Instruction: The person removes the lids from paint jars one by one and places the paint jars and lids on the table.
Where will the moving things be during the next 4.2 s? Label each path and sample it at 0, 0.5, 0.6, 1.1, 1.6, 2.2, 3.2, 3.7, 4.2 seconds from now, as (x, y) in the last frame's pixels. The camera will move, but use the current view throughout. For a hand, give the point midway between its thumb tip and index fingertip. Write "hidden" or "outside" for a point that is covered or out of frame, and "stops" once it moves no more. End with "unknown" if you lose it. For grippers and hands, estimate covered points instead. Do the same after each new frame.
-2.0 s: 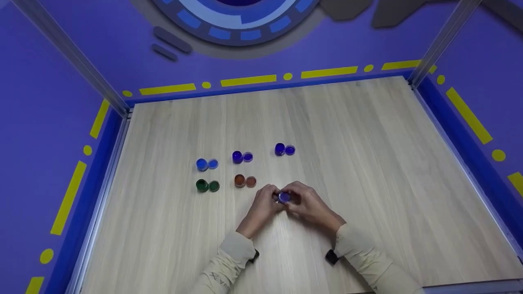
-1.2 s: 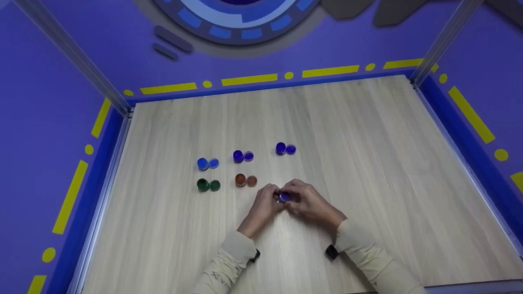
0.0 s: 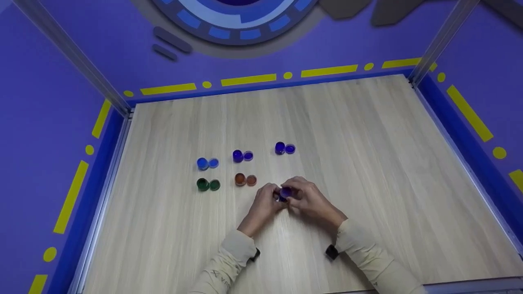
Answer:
dark purple paint jar: (283, 198) (284, 196) (284, 195) (284, 185) (283, 175) stops
shiny purple jar lid: (286, 192) (299, 181) (301, 179) (312, 171) (316, 165) (308, 164) (295, 171) stops
left hand: (287, 203) (288, 202) (288, 201) (288, 191) (287, 182) (286, 179) (286, 180) (286, 179) (284, 175)
right hand: (288, 196) (300, 187) (303, 185) (312, 175) (316, 169) (309, 167) (300, 175) stops

